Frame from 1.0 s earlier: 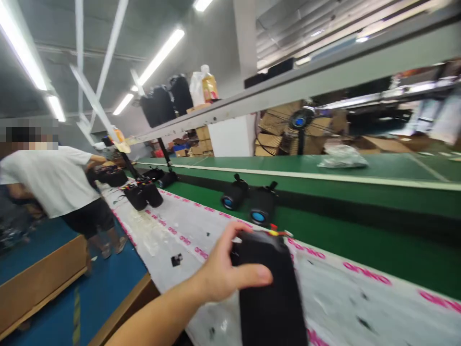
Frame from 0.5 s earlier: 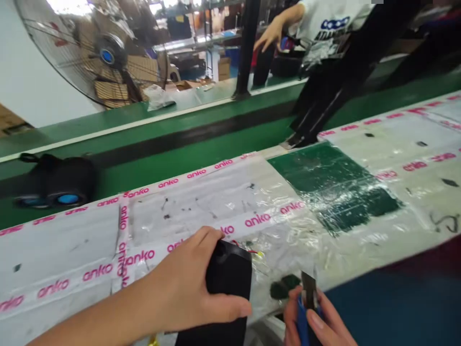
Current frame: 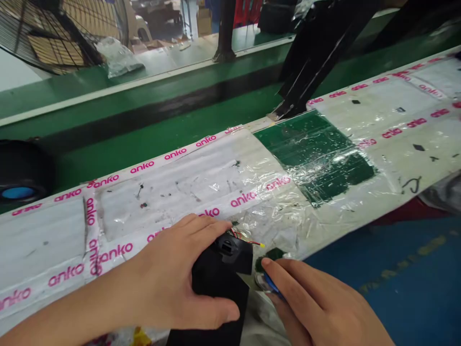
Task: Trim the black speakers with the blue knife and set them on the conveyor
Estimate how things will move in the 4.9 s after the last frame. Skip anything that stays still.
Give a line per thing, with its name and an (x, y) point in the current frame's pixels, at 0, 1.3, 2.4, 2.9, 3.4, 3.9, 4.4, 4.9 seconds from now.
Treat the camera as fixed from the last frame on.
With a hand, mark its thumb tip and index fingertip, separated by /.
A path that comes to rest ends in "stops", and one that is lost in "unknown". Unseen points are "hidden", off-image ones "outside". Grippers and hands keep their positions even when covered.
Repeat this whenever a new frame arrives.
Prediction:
black speaker: (216, 293) (226, 282) (222, 287) (224, 307) (217, 294) (253, 309) (228, 301) (201, 294)
blue utility knife: (268, 282) (269, 284) (267, 279) (278, 294) (325, 322) (313, 289) (285, 291) (264, 286)
left hand: (234, 313)/(233, 228) (240, 317)/(245, 249) (245, 304)/(250, 250) (243, 325)/(251, 264) (236, 305)/(230, 241) (235, 309)/(230, 245) (248, 305)/(208, 259) (233, 335)/(214, 271)
right hand: (285, 287)/(260, 266) (275, 289)/(267, 275) (308, 310)/(280, 302) (323, 334)/(290, 326) (276, 316)/(279, 287) (285, 299)/(292, 279) (271, 296)/(260, 270) (266, 284)/(249, 267)

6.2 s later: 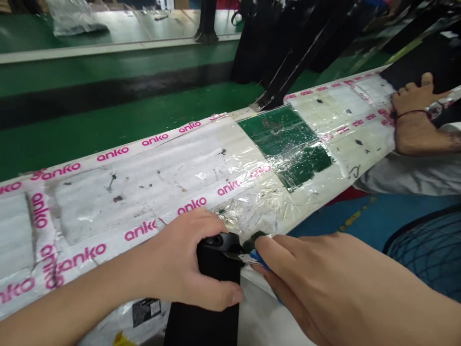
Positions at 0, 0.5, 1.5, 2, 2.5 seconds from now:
black speaker: (209, 291) (205, 285) (204, 278) (209, 284) (206, 293)
blue utility knife: (254, 258) (274, 267) (245, 255) (245, 249) (275, 282)
left hand: (240, 296)/(221, 263) (229, 286)/(203, 258) (231, 296)/(207, 259) (237, 280)/(212, 256) (225, 249)/(200, 245)
right hand: (284, 267)/(269, 281) (288, 264)/(272, 272) (270, 255)/(252, 264) (275, 264)/(252, 261) (249, 326)/(245, 275)

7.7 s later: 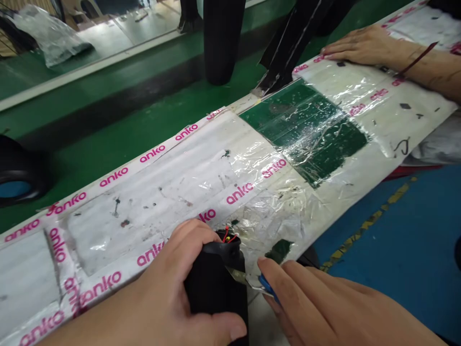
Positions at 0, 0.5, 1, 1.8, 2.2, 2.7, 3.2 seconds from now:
black speaker: (218, 291) (217, 289) (209, 305) (184, 326) (184, 318) (185, 310) (193, 324)
blue utility knife: hidden (260, 278) (257, 264) (269, 301) (248, 290) stops
left hand: (247, 332)/(226, 255) (238, 323)/(225, 261) (216, 308)/(215, 253) (207, 327)/(202, 256) (202, 327)/(202, 257) (202, 324)/(203, 258) (214, 319)/(209, 269)

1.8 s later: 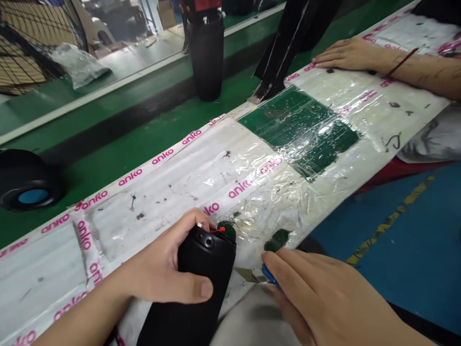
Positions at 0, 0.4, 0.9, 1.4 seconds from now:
black speaker: (194, 288) (194, 284) (195, 278) (201, 288)
blue utility knife: (267, 274) (248, 266) (247, 269) (249, 271)
left hand: (213, 290)/(208, 237) (209, 292)/(208, 238) (209, 290)/(208, 238) (219, 285)/(214, 247)
right hand: (284, 276)/(259, 265) (266, 265)/(244, 252) (269, 272)/(244, 259) (285, 288)/(250, 269)

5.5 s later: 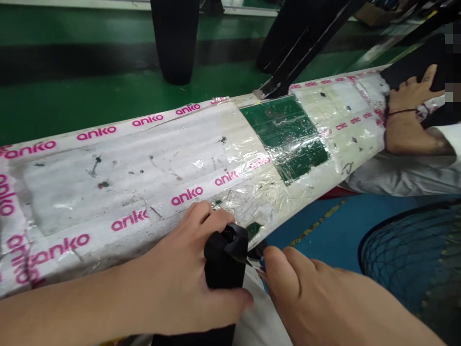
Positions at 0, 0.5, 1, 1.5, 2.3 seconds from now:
black speaker: (216, 286) (209, 295) (209, 292) (210, 288) (212, 296)
blue utility knife: hidden (258, 267) (254, 265) (256, 266) (251, 256)
left hand: (244, 294)/(224, 270) (243, 295)/(227, 254) (242, 294)/(229, 254) (240, 294)/(227, 261) (235, 281)/(228, 258)

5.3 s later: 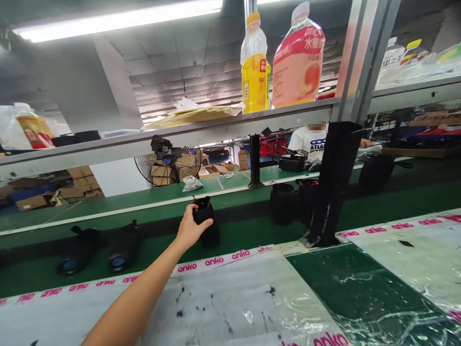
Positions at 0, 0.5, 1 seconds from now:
black speaker: (206, 223) outside outside
left hand: (207, 214)/(203, 209) (202, 329)/(198, 290) outside

